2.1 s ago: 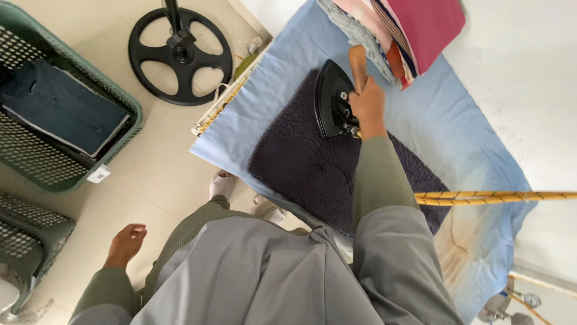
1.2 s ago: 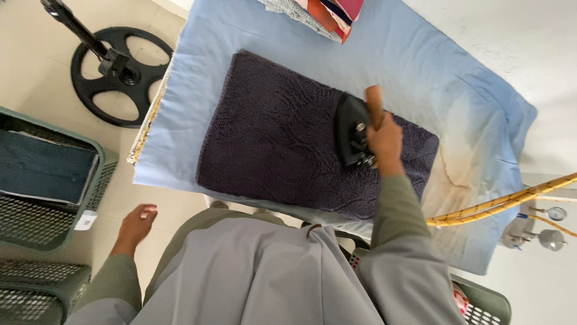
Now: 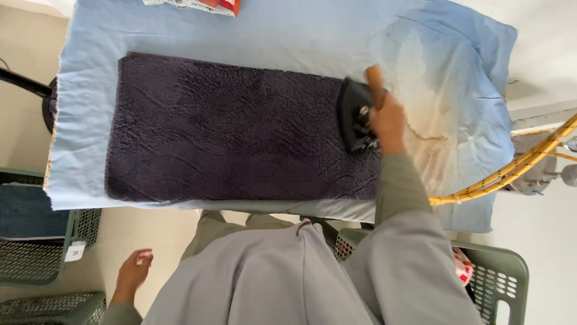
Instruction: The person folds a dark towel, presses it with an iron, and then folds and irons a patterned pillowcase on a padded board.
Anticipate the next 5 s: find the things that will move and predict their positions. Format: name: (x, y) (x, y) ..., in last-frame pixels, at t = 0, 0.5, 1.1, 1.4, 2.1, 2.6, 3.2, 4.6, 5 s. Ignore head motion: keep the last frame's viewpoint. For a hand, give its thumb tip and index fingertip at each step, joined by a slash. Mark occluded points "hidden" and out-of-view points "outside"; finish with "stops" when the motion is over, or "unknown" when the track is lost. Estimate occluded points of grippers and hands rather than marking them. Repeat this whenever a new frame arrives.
black iron with wooden handle: (362, 114) (364, 137) (408, 174) (419, 163) stops
dark purple towel with patterned border: (243, 132) (243, 132) (243, 132) (243, 132) (243, 132) (232, 128) (217, 130) (173, 126) (294, 126)
left hand: (151, 259)/(153, 256) (184, 263)/(186, 259) (143, 214)/(151, 212) (188, 206)/(180, 200) (286, 218)/(287, 191) (279, 204)/(285, 198) (232, 178)/(225, 149) (180, 195)/(199, 190) (224, 194)/(226, 187)
right hand: (374, 115)/(383, 108) (382, 143)/(382, 136) (418, 177)/(427, 174) (424, 166)/(438, 164) (390, 199)/(386, 207) (320, 169)/(329, 160) (289, 156)/(307, 149) (191, 135)/(213, 128) (302, 145)/(324, 137)

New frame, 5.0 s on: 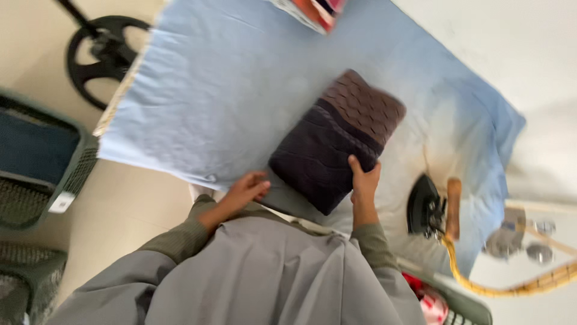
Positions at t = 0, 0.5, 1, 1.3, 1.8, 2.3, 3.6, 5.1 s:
black iron with wooden handle: (431, 209) (431, 209) (431, 209) (431, 209) (421, 209) (293, 165) (334, 183) (354, 154)
left hand: (270, 186)/(268, 180) (310, 159)/(299, 154) (281, 158)/(271, 155) (280, 170)/(279, 151) (225, 144)/(227, 146) (124, 119)/(110, 105) (103, 108)/(104, 105) (106, 111)/(106, 107)
right hand: (348, 162)/(366, 160) (358, 166)/(382, 157) (342, 127)/(365, 109) (409, 151)/(423, 148) (430, 222)/(441, 217) (312, 174)/(316, 162) (353, 193)/(360, 185) (366, 163)/(378, 153)

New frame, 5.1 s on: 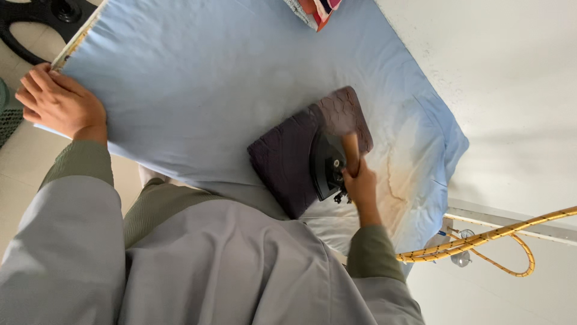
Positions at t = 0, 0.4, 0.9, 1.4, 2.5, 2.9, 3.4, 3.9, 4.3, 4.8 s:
black iron with wooden handle: (333, 162) (336, 129) (332, 116) (343, 131) (359, 95) (377, 169) (386, 204) (403, 214) stops
dark purple towel with patterned border: (305, 151) (305, 151) (305, 151) (305, 151) (305, 151) (305, 151) (305, 151) (354, 162) (320, 191) (326, 153)
left hand: (53, 79)/(52, 74) (57, 77)/(56, 76) (56, 80)/(57, 72) (56, 75)/(58, 75) (59, 80)/(59, 78) (60, 85)/(49, 69) (263, 168)/(242, 164) (359, 200)/(368, 184) (370, 213)/(395, 197) (260, 193)/(275, 201)
right hand: (344, 173)/(356, 165) (349, 143)/(358, 134) (344, 127)/(356, 115) (358, 141)/(368, 123) (375, 107)/(380, 98) (387, 180)/(392, 178) (392, 204)/(406, 207) (377, 208)/(402, 202) (363, 219)/(366, 197) (330, 215)/(338, 203)

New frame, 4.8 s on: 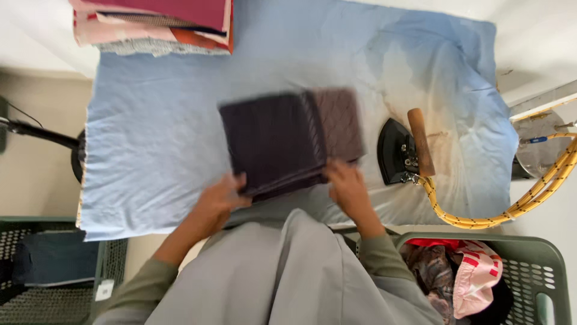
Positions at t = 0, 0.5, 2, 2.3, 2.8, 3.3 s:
black iron with wooden handle: (403, 152) (398, 152) (219, 136) (214, 152) (261, 155) (287, 124)
left hand: (229, 209)/(246, 209) (196, 236)/(204, 225) (103, 198)/(83, 186) stops
right hand: (330, 193)/(328, 178) (416, 150)/(428, 139) (243, 132)/(244, 124) (233, 151)/(241, 134) (278, 154)/(284, 130) (310, 122)/(312, 115)

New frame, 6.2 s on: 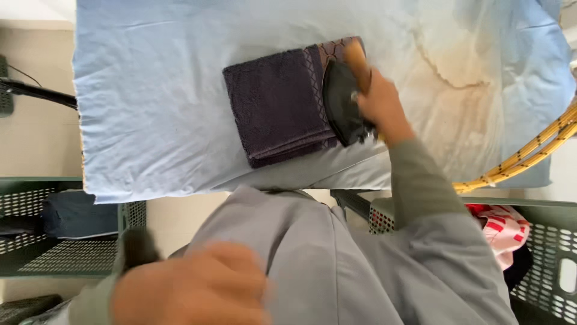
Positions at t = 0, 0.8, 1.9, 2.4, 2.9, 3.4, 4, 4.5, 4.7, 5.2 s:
black iron with wooden handle: (347, 99) (265, 153) (407, 120) (424, 118) stops
dark purple towel with patterned border: (294, 101) (294, 101) (294, 101) (301, 103) (257, 93) (277, 111) (282, 118) (264, 114) (264, 112) (230, 67)
left hand: (272, 314)/(244, 318) (169, 199)/(178, 212) (233, 173)/(226, 161) (259, 152)/(247, 151) (213, 146)/(205, 127) (249, 132)/(240, 103) (248, 148)/(231, 139) (203, 113)/(193, 109) (205, 100)/(197, 94) (155, 124)/(172, 108)
right hand: (359, 97)/(367, 84) (274, 162)/(274, 146) (421, 123)/(431, 116) (359, 124)/(379, 96) (252, 127)/(248, 100) (364, 141)/(374, 139) (343, 122)/(354, 119) (326, 92)/(341, 87) (319, 83)/(326, 71) (347, 107)/(333, 92)

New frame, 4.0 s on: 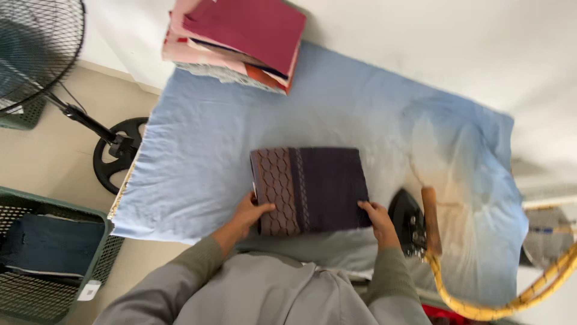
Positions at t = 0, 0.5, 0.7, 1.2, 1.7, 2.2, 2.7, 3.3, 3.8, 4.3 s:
dark purple towel with patterned border: (309, 190) (291, 184) (292, 183) (282, 144) (276, 154) (276, 154) (276, 154) (276, 154) (276, 154) hidden
stack of folded clothes with magenta shirt: (240, 38) (240, 38) (240, 38) (240, 38) (240, 38) (238, 31) (238, 21) (243, 17) (269, 24) (275, 145)
left hand: (278, 208)/(259, 198) (250, 170)/(236, 165) (254, 161)/(244, 155) (213, 169)/(234, 161) (204, 117)/(205, 114) (180, 51)/(173, 52) (183, 5)/(184, 20) (207, 3)/outside (225, 33)/(206, 20) (242, 175)/(215, 168)
right hand: (355, 206)/(362, 207) (343, 180)/(354, 179) (341, 171)/(346, 164) (364, 195)/(355, 181) (314, 126)/(319, 116) (293, 59)/(294, 71) (304, 71)/(300, 81) (299, 34)/(289, 44) (343, 26)/(349, 7) (329, 171)/(337, 158)

